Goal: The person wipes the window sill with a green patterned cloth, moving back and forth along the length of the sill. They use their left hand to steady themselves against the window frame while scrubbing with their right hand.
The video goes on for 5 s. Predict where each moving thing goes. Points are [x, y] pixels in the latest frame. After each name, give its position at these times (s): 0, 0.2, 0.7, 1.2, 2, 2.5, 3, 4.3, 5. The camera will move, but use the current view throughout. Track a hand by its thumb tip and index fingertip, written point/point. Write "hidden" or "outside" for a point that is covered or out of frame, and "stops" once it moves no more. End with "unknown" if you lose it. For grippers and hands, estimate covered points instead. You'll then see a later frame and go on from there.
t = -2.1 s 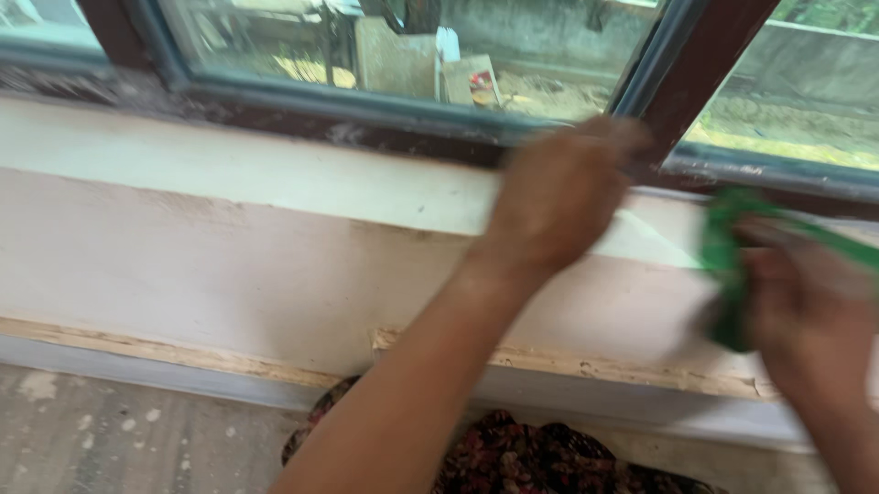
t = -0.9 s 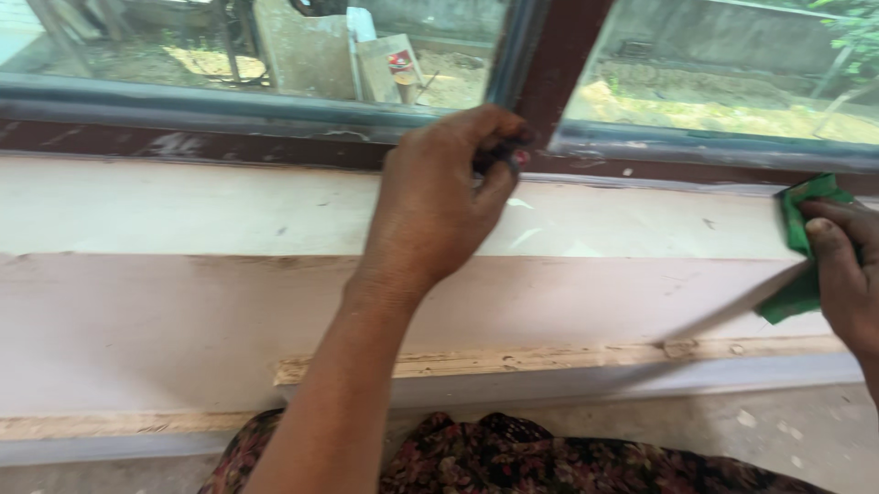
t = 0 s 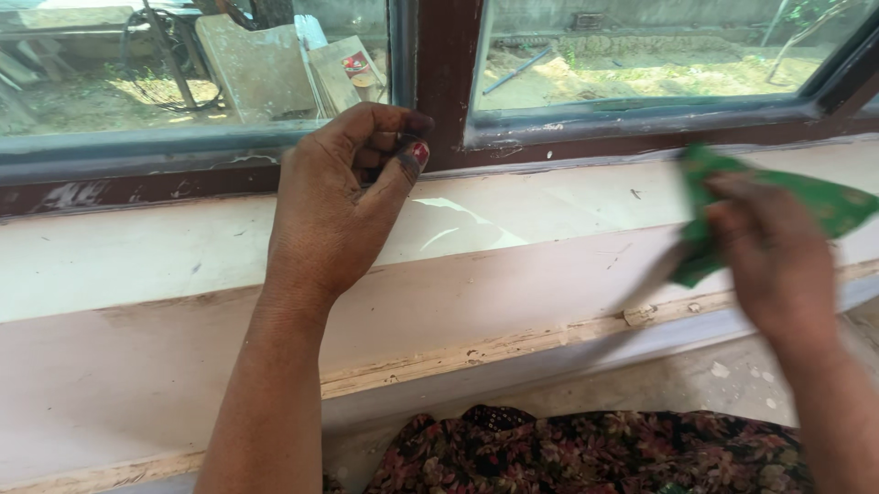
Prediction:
green patterned cloth: [762, 209] [766, 210] [525, 218] [794, 197] [782, 194] [581, 196] [807, 167] [809, 177] [420, 221]
left hand: [420, 154]/[421, 133] [421, 156]/[422, 137] [427, 152]/[431, 131] [422, 160]/[419, 139] [406, 164]/[393, 142] [635, 184]/[649, 152] [779, 228]/[816, 147] [780, 226]/[803, 142] [358, 294]/[321, 204]
right hand: [714, 209]/[715, 181] [752, 183]/[752, 179] [466, 238]/[458, 226] [807, 171]/[803, 158] [766, 173]/[753, 158] [581, 194]/[589, 166] [837, 131]/[845, 126] [828, 145]/[851, 122] [357, 238]/[371, 199]

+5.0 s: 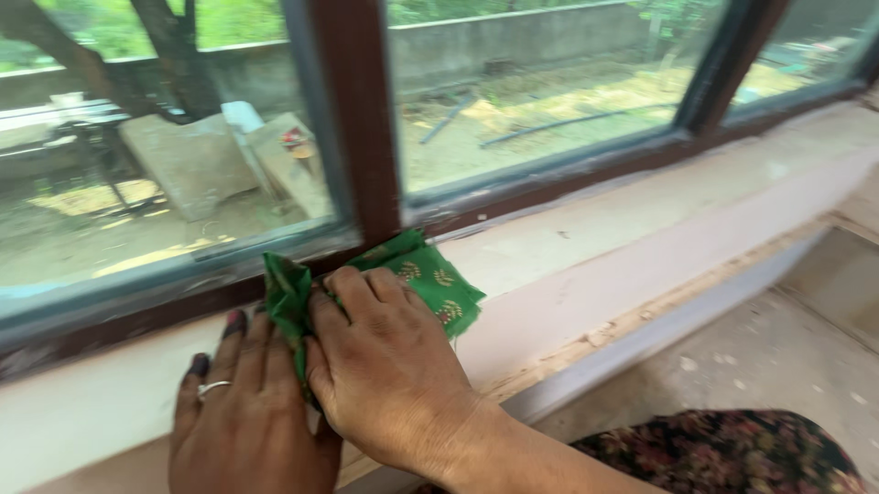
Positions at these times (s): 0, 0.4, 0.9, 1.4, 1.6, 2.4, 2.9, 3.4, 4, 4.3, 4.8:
green patterned cloth: [378, 295] [563, 229] [333, 315] outside outside outside outside [195, 376] [246, 344] [146, 388] [39, 402]
left hand: [327, 391]/[276, 310] [292, 418]/[183, 336] [240, 438]/[155, 343] [264, 429]/[216, 361] [253, 439]/[221, 366] outside/[198, 471] outside [197, 385]/[177, 345] [314, 342]/[301, 313] [167, 400]/[126, 356] [164, 370]/[68, 369]
right hand: [315, 347]/[323, 303] [555, 243]/[558, 219] [273, 356]/[294, 333] [290, 357]/[273, 332] [353, 454]/[343, 443] outside [287, 455]/[265, 446] [270, 301]/[254, 286] [288, 286]/[250, 269] [294, 279]/[266, 274] [274, 314]/[250, 275]

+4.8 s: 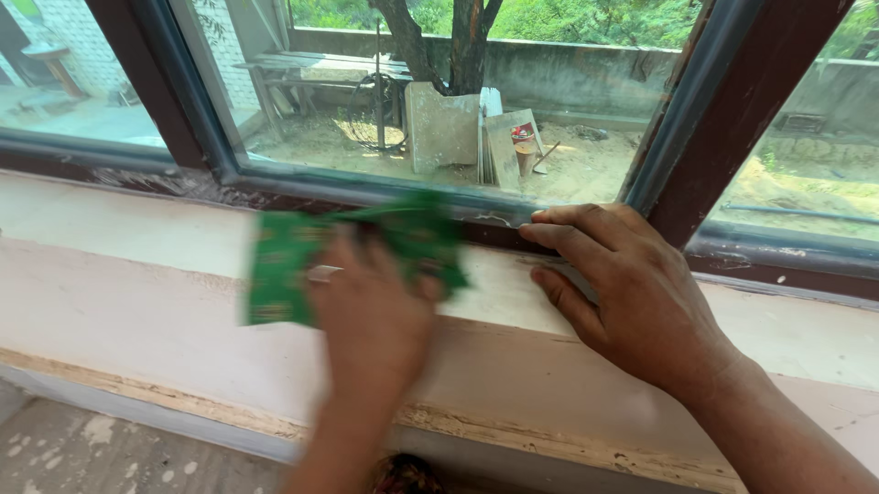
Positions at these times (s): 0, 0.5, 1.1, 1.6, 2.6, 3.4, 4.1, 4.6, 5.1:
green patterned cloth: [350, 258] [217, 260] [506, 290] [313, 270] [426, 301] [302, 284] [226, 269] [236, 268] [235, 274]
left hand: [421, 277]/[369, 245] [274, 266]/[250, 229] [609, 368]/[582, 290] [354, 315]/[335, 249] [483, 364]/[470, 303] [307, 311]/[320, 285] [223, 296]/[231, 271] [259, 303]/[250, 273] [263, 302]/[238, 282]
right hand: [539, 272]/[534, 231] [548, 262]/[535, 246] [577, 258]/[545, 248] [550, 274]/[538, 252] [544, 275]/[529, 255] [545, 276]/[532, 258] [544, 287]/[535, 265] [545, 286]/[535, 265] [538, 284]/[532, 262]

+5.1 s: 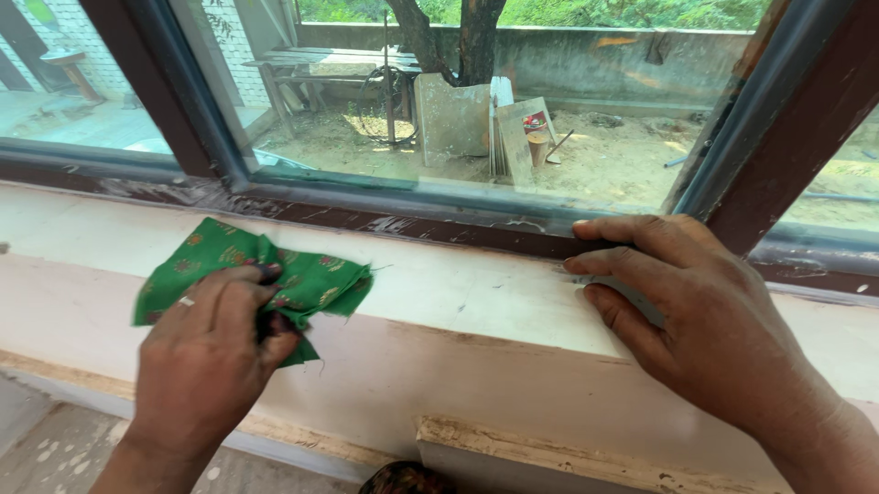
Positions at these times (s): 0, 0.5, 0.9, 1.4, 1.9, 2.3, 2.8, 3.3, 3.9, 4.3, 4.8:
green patterned cloth: [254, 285] [237, 284] [249, 297] [169, 281] [514, 323] [181, 284] [528, 338] [179, 278] [503, 316] [88, 258] [368, 303]
left hand: [285, 315]/[257, 294] [247, 297]/[247, 272] [269, 309]/[273, 270] [193, 259]/[208, 240] [577, 381]/[577, 312] [209, 277]/[214, 246] [582, 376]/[576, 321] [218, 258]/[220, 231] [564, 337]/[561, 283] [110, 235]/[102, 205] [432, 317]/[380, 235]
right hand: [589, 293]/[580, 268] [585, 297]/[576, 269] [592, 294]/[585, 268] [591, 297]/[579, 265] [600, 295]/[585, 266] [592, 293]/[584, 261] [609, 288]/[584, 261] [610, 283]/[581, 263] [613, 273]/[582, 260] [615, 287]/[586, 268] [628, 288]/[600, 268]

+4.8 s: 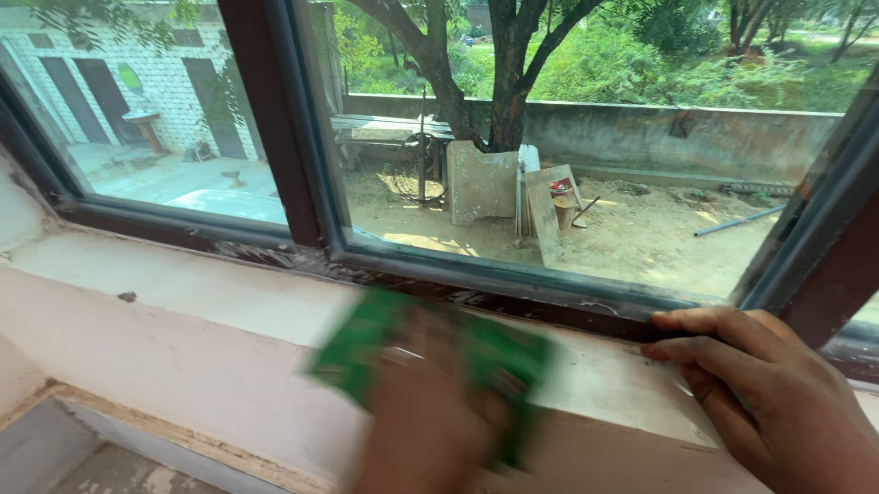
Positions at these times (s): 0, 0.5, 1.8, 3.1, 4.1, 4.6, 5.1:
green patterned cloth: [433, 368] [232, 308] [91, 259] [217, 302] [520, 358] [515, 362] [347, 337]
left hand: [492, 386]/[446, 303] [239, 292]/[244, 266] [165, 258]/[134, 239] [297, 311]/[250, 280] [697, 450]/[622, 339] [586, 447]/[580, 430] [313, 316]/[314, 282]
right hand: [688, 371]/[659, 349] [689, 374]/[662, 353] [177, 333]/[190, 292] [335, 392]/[293, 333] [504, 360]/[482, 323] [524, 376]/[487, 329] [377, 364]/[344, 327]

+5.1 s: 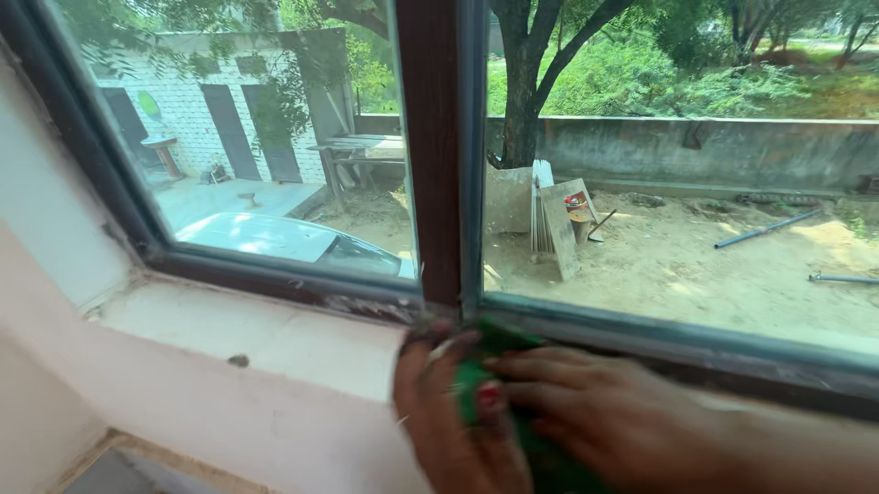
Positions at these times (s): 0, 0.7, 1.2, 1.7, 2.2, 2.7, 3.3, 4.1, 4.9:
green patterned cloth: [508, 405] [450, 378] [538, 361] [508, 372] [593, 404] [571, 403] [549, 384] [523, 377] [379, 384]
left hand: [484, 385]/[463, 340] [434, 402]/[394, 363] [480, 410]/[470, 386] [498, 391]/[464, 356] [491, 411]/[466, 364] [493, 361]/[461, 314] [487, 361]/[467, 317] [440, 346]/[430, 359] [344, 346]/[341, 310]
right hand: [539, 433]/[491, 389] [480, 426]/[446, 378] [559, 334]/[526, 300] [504, 361]/[491, 335] [597, 353]/[592, 333] [540, 360]/[538, 343] [559, 379]/[536, 345] [547, 380]/[513, 352] [351, 400]/[332, 383]

